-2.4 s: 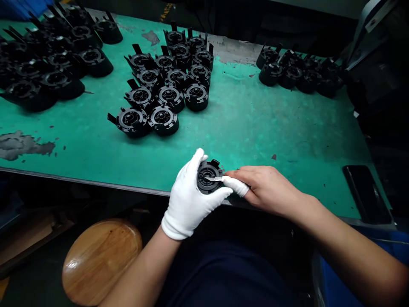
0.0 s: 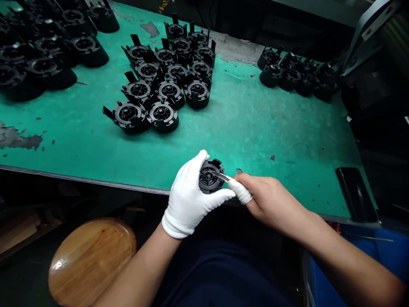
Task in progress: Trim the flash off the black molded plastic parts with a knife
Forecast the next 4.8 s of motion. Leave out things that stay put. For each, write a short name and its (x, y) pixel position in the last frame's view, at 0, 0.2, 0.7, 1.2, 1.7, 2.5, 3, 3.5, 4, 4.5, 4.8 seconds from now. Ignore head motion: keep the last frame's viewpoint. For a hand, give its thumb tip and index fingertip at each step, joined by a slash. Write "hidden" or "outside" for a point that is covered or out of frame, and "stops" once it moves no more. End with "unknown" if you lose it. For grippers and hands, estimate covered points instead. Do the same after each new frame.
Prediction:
black molded plastic part: (210, 177) (210, 178) (211, 178) (211, 178) (210, 176) (222, 176) (224, 175) (225, 179) (230, 177) stops
small metal trimming knife: (224, 177) (222, 180) (228, 173) (220, 169) (226, 178) (235, 157) (240, 180) (237, 163) (243, 171) (243, 173) (245, 180)
left hand: (231, 196)/(204, 154) (231, 196)/(204, 155) (231, 196)/(206, 157) (230, 195)/(206, 157) (230, 192)/(205, 156) (240, 211)/(208, 174) (241, 191)/(219, 157) (241, 206)/(218, 174) (244, 194)/(218, 153) (243, 191)/(221, 155) (245, 192)/(223, 158)
right hand: (241, 193)/(232, 191) (245, 193)/(237, 194) (244, 182)/(237, 182) (238, 171)/(232, 169) (252, 192)/(238, 188) (249, 174)/(234, 161) (260, 196)/(241, 184) (245, 179)/(233, 169) (261, 185)/(247, 177) (263, 183)/(249, 178) (267, 190)/(252, 188)

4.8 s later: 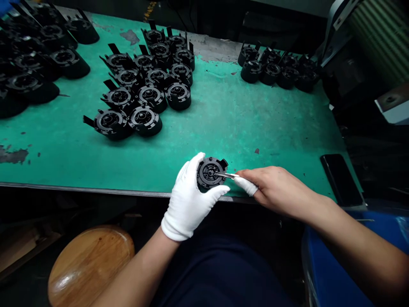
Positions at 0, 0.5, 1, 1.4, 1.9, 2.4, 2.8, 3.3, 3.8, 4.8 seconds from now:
small metal trimming knife: (229, 176) (227, 181) (222, 175) (222, 174) (229, 184) (233, 181) (234, 175) (223, 179) (228, 187) (223, 187)
left hand: (226, 188)/(203, 156) (226, 187)/(203, 156) (226, 188)/(203, 162) (226, 188)/(205, 161) (231, 185)/(205, 164) (231, 184)/(205, 164) (225, 191)/(208, 164) (212, 190)/(211, 155) (225, 193)/(205, 161) (228, 195)/(207, 163)
right hand: (249, 184)/(236, 183) (243, 199)/(228, 189) (240, 183)/(228, 174) (242, 181)/(229, 170) (250, 190)/(237, 181) (248, 190)/(239, 180) (246, 186)/(237, 178) (238, 178)/(228, 174) (251, 198)/(231, 186) (247, 203)/(225, 187)

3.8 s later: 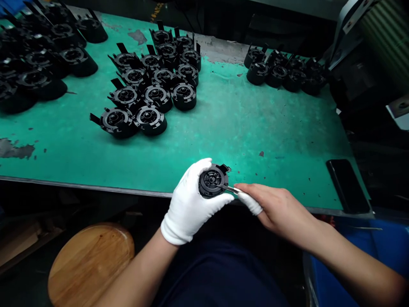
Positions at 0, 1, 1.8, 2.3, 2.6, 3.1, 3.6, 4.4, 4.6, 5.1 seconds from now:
black molded plastic part: (213, 181) (214, 181) (207, 169) (206, 171) (207, 171) (211, 170) (211, 170) (209, 174) (209, 174) (212, 172)
small metal trimming knife: (232, 189) (227, 189) (241, 177) (225, 172) (224, 169) (222, 168) (221, 167) (227, 174) (226, 178) (228, 177)
left hand: (229, 196)/(210, 162) (233, 198)/(213, 164) (202, 172)/(197, 140) (216, 182)/(202, 147) (216, 181)/(202, 148) (222, 178)/(202, 150) (221, 176)/(202, 150) (218, 183)/(206, 152) (215, 184)/(208, 152) (216, 183)/(217, 152)
right hand: (255, 201)/(236, 188) (251, 206)/(229, 189) (260, 194)/(241, 184) (237, 175)/(226, 170) (240, 174)/(228, 166) (235, 175)/(225, 168) (234, 174)/(227, 165) (240, 183)/(230, 177) (241, 187)/(228, 180) (244, 187)/(232, 187)

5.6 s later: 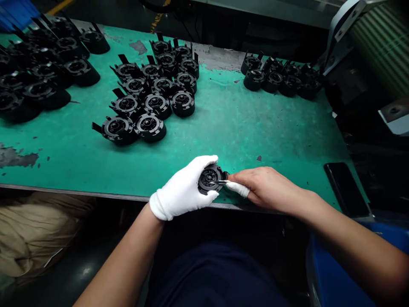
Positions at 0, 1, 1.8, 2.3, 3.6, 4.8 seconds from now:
black molded plastic part: (211, 178) (204, 177) (204, 176) (194, 172) (197, 169) (205, 203)
small metal trimming knife: (223, 182) (226, 189) (216, 211) hidden (227, 139) (216, 205)
left hand: (216, 190)/(218, 158) (219, 191)/(197, 157) (217, 186)/(196, 161) (172, 173)/(148, 145) (210, 175)/(189, 149) (197, 202)/(198, 188)
right hand: (237, 188)/(228, 188) (233, 196)/(226, 203) (225, 212)/(218, 225) (246, 184)/(235, 178) (238, 148)/(229, 144) (224, 210)/(210, 223)

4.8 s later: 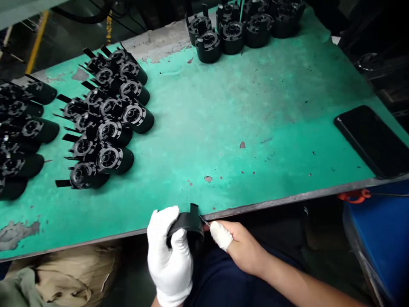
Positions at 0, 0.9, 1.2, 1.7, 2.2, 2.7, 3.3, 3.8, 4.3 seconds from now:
black molded plastic part: (188, 229) (189, 230) (206, 250) (180, 239) stops
small metal trimming knife: (205, 222) (219, 231) (211, 233) (199, 236) (194, 228) (193, 228) (195, 228) (195, 224) (194, 224)
left hand: (180, 231)/(176, 215) (181, 235)/(176, 219) outside/(144, 261) (191, 235)/(172, 222) (191, 235)/(179, 227) (192, 235)/(180, 231) (192, 234)/(181, 234) (193, 234)/(181, 237) (191, 236)/(184, 238)
right hand: (212, 228)/(205, 243) (204, 246)/(201, 222) (199, 250)/(192, 249) (210, 239)/(213, 262) (201, 233)/(199, 252) (201, 234)/(198, 249) (202, 233)/(213, 247) (200, 229)/(208, 245) (202, 231)/(205, 246)

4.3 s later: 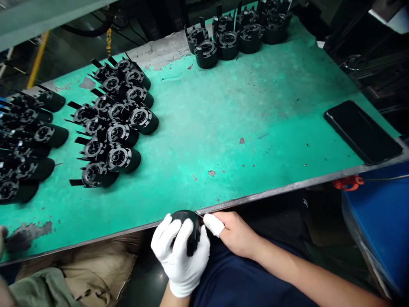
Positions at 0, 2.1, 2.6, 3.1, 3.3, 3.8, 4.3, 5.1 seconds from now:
black molded plastic part: (187, 229) hidden (109, 189) stops
black molded plastic part: (206, 54) (206, 54) (194, 47) (188, 162) (199, 177) (203, 183) (202, 180) (210, 188)
small metal trimming knife: (200, 215) hidden (189, 20) (193, 146) (246, 136) (226, 182) (226, 171) (230, 206)

